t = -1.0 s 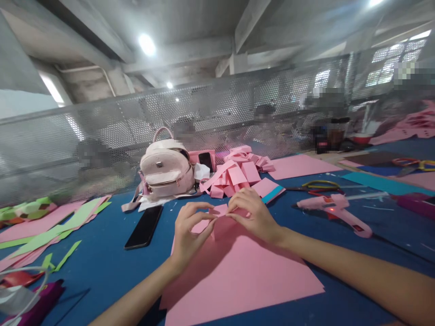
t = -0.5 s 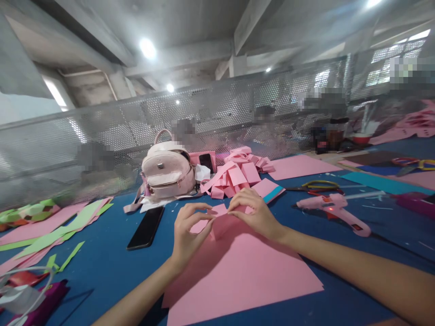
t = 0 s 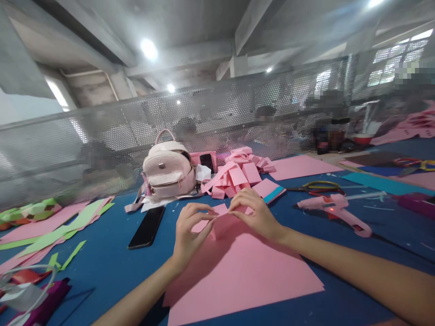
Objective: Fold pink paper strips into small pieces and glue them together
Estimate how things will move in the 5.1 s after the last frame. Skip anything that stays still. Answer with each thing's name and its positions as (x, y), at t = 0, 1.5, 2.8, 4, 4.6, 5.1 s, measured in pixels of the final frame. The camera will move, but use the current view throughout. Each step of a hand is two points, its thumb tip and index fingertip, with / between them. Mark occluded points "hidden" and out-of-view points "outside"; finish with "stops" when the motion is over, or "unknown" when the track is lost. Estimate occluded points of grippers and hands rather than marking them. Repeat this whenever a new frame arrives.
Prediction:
left hand: (214, 219)/(218, 220) (224, 238)/(222, 205) (228, 238)/(220, 213) (220, 222)/(225, 218) (219, 223)/(224, 221) (219, 220)/(226, 224)
right hand: (227, 209)/(231, 213) (229, 213)/(227, 217) (226, 218)/(228, 222) (224, 224)/(216, 213) (223, 221)/(216, 218) (223, 222)/(216, 218)

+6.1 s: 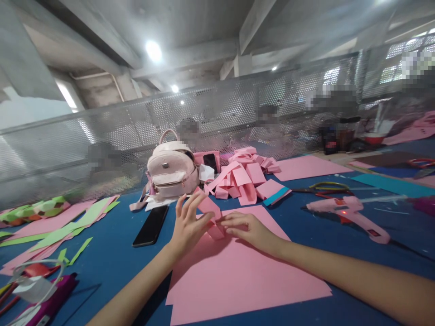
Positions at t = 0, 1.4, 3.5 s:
folded pink paper strip: (212, 217) (217, 212) (220, 212)
pink hot glue gun: (349, 209) (349, 209) (318, 192)
left hand: (211, 216)/(213, 214) (207, 216)/(213, 205) (204, 211)/(210, 204)
right hand: (224, 230)/(217, 227) (238, 222)/(227, 212) (321, 207)/(316, 203)

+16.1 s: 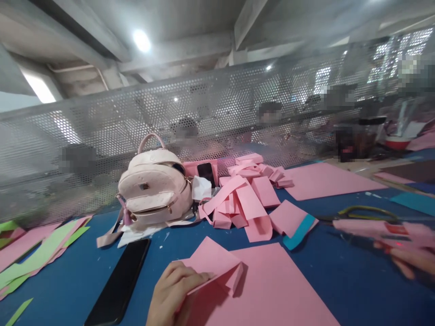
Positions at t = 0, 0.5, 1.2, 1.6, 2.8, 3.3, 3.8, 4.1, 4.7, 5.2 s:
folded pink paper strip: (219, 276) (219, 287) (218, 288) outside outside outside outside outside outside outside
left hand: (197, 289)/(209, 279) (197, 293)/(209, 286) (188, 292)/(198, 283) (176, 323)/(184, 301) outside outside outside outside outside outside

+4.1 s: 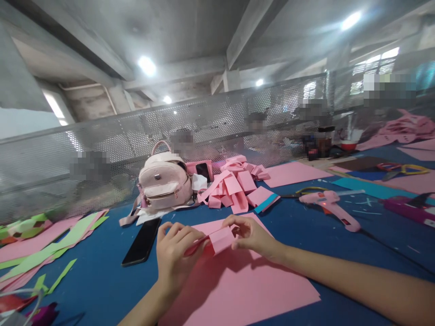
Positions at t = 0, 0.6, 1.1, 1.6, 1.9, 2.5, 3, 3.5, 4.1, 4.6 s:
folded pink paper strip: (216, 240) (218, 244) (219, 244) (219, 244) (219, 245) (220, 248) (221, 250) (221, 252) stops
right hand: (229, 249)/(224, 230) (228, 262)/(221, 236) (228, 260)/(223, 235) (228, 259)/(224, 235) (228, 261)/(223, 236) (232, 269)/(221, 241) (231, 273)/(220, 244) (230, 277)/(216, 244) (231, 280)/(215, 243) (231, 285)/(214, 245)

